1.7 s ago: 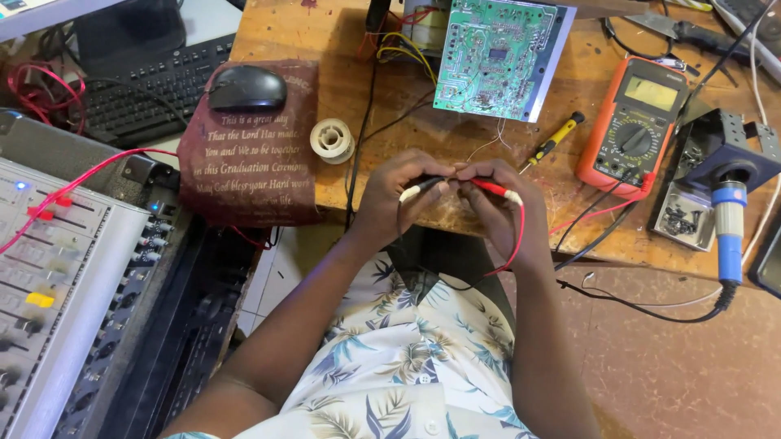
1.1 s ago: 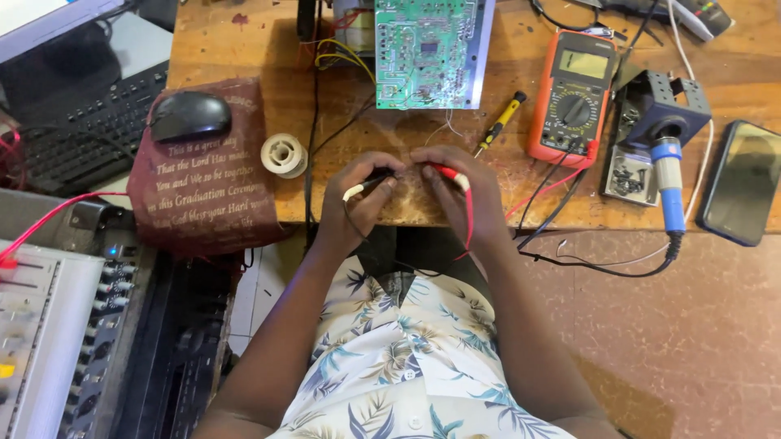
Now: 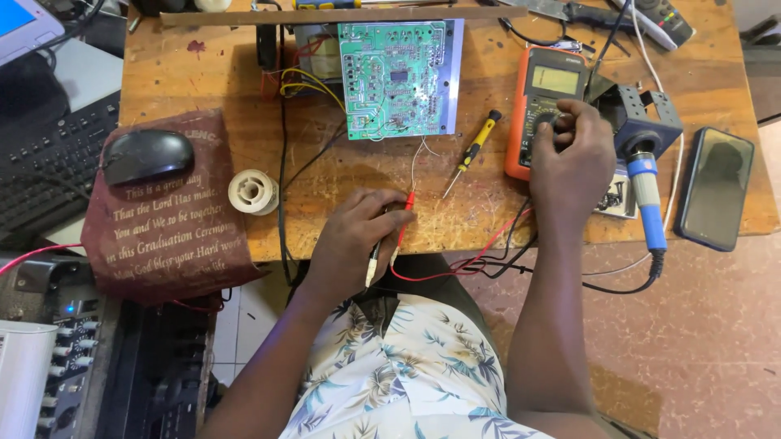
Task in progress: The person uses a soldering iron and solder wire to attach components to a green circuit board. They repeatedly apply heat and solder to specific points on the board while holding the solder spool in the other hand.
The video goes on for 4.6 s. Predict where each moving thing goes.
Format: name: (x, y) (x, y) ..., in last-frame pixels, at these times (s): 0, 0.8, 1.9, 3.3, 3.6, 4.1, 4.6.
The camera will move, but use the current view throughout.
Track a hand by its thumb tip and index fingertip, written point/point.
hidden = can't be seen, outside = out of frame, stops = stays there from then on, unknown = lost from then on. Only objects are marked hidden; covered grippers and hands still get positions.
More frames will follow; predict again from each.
black multimeter probe: (376, 254) (378, 261) (310, 257) stops
red multimeter probe: (405, 219) (405, 224) (388, 231) stops
white solder wire spool: (253, 191) (253, 191) (252, 195) (364, 278) (426, 277) (416, 283) (370, 287)
blue and grey soldering iron: (643, 174) (643, 174) (636, 180) hidden (493, 216) (548, 178) (454, 152)
left hand: (393, 224)/(412, 219) (394, 234)/(413, 220) (277, 212)/(250, 171) (386, 274)/(384, 265) (452, 274)/(450, 248) (406, 267)/(435, 261) (399, 286)/(408, 263)
right hand: (546, 133)/(561, 108) (558, 114)/(559, 113) (621, 220)/(634, 182) (714, 288)/(683, 259) (454, 278)/(490, 279) (509, 232)/(518, 247) (447, 217)/(447, 229)

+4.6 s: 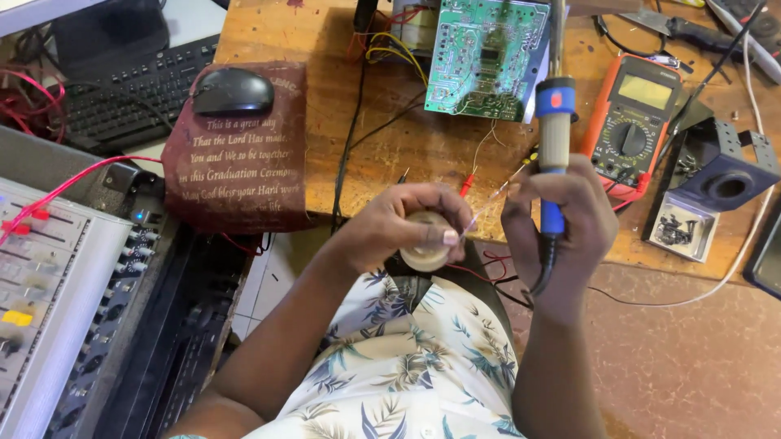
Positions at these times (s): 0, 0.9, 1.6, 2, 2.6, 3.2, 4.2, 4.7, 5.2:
white solder wire spool: (426, 241) (344, 165) (352, 159) (362, 158) stops
blue and grey soldering iron: (555, 110) (530, 188) (524, 169) (520, 165) (521, 163) (519, 164) (524, 166) (529, 168) (523, 183)
left hand: (455, 245)/(466, 228) (363, 153)/(370, 150) (375, 144)/(378, 144) (389, 143)/(391, 143) (392, 144)/(393, 144) (395, 145)/(395, 143) (381, 139)/(382, 140) (382, 140)/(383, 141) (377, 136)/(377, 135)
right hand: (518, 189)/(519, 197) (580, 219)/(559, 194) (574, 201)/(554, 177) (569, 196)/(549, 173) (573, 193)/(550, 172) (569, 194)/(548, 173) (573, 195)/(551, 173) (581, 199)/(560, 176) (577, 208)/(555, 195)

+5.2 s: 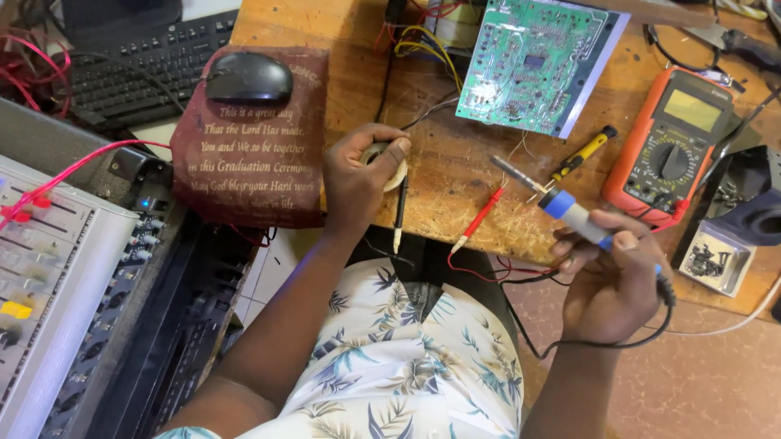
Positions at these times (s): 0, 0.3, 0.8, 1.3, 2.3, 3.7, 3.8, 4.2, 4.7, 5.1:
blue and grey soldering iron: (563, 207) (573, 206) (551, 185) (549, 184) (550, 184) (612, 168) (619, 171) (634, 174) (642, 176) (631, 173)
right hand: (620, 239)/(595, 221) (633, 239)/(607, 217) (604, 225)/(585, 195) (600, 225)/(584, 193) (596, 225)/(582, 194) (669, 200)/(639, 175) (672, 199)/(647, 179) (685, 203)/(661, 186) (685, 202)/(666, 190) (677, 199)/(656, 186)

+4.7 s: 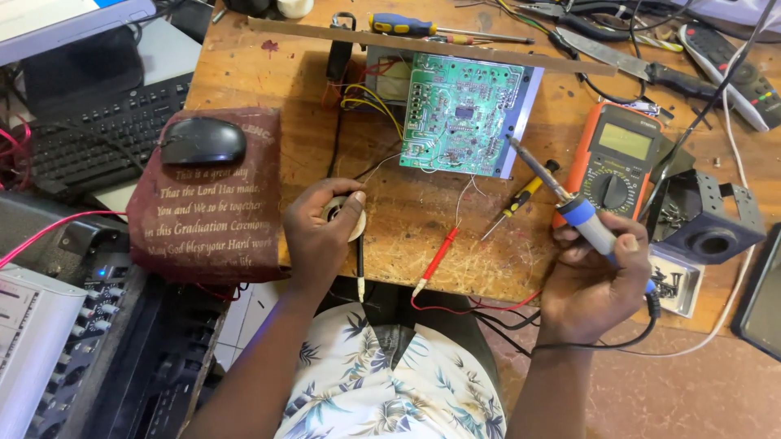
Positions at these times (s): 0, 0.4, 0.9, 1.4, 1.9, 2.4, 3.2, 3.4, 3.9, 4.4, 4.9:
blue and grey soldering iron: (581, 216) (571, 214) (570, 215) (583, 210) (572, 194) stops
right hand: (622, 241)/(605, 228) (615, 238)/(596, 225) (612, 239)/(595, 226) (630, 237)/(607, 222) (624, 232)/(597, 200) (623, 232)/(597, 200) (625, 235)/(599, 207) (620, 234)/(596, 206) stops

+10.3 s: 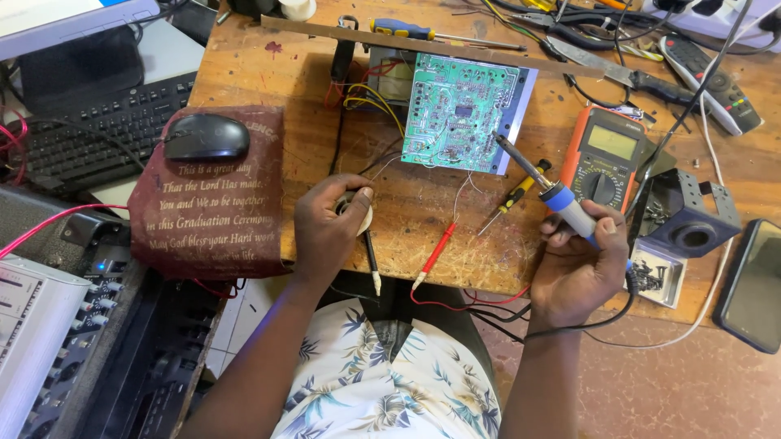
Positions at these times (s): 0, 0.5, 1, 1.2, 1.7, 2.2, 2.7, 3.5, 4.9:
blue and grey soldering iron: (561, 201) (564, 204) (568, 203) (572, 201) (608, 211) (590, 204) (581, 220) (569, 211) (568, 220)
right hand: (605, 225)/(589, 208) (609, 228)/(593, 211) (612, 228)/(597, 210) (614, 228)/(600, 209) (655, 239)/(632, 221) (631, 234)/(614, 229) (624, 244)/(605, 230) (616, 233)/(598, 212) (612, 238)/(594, 231)

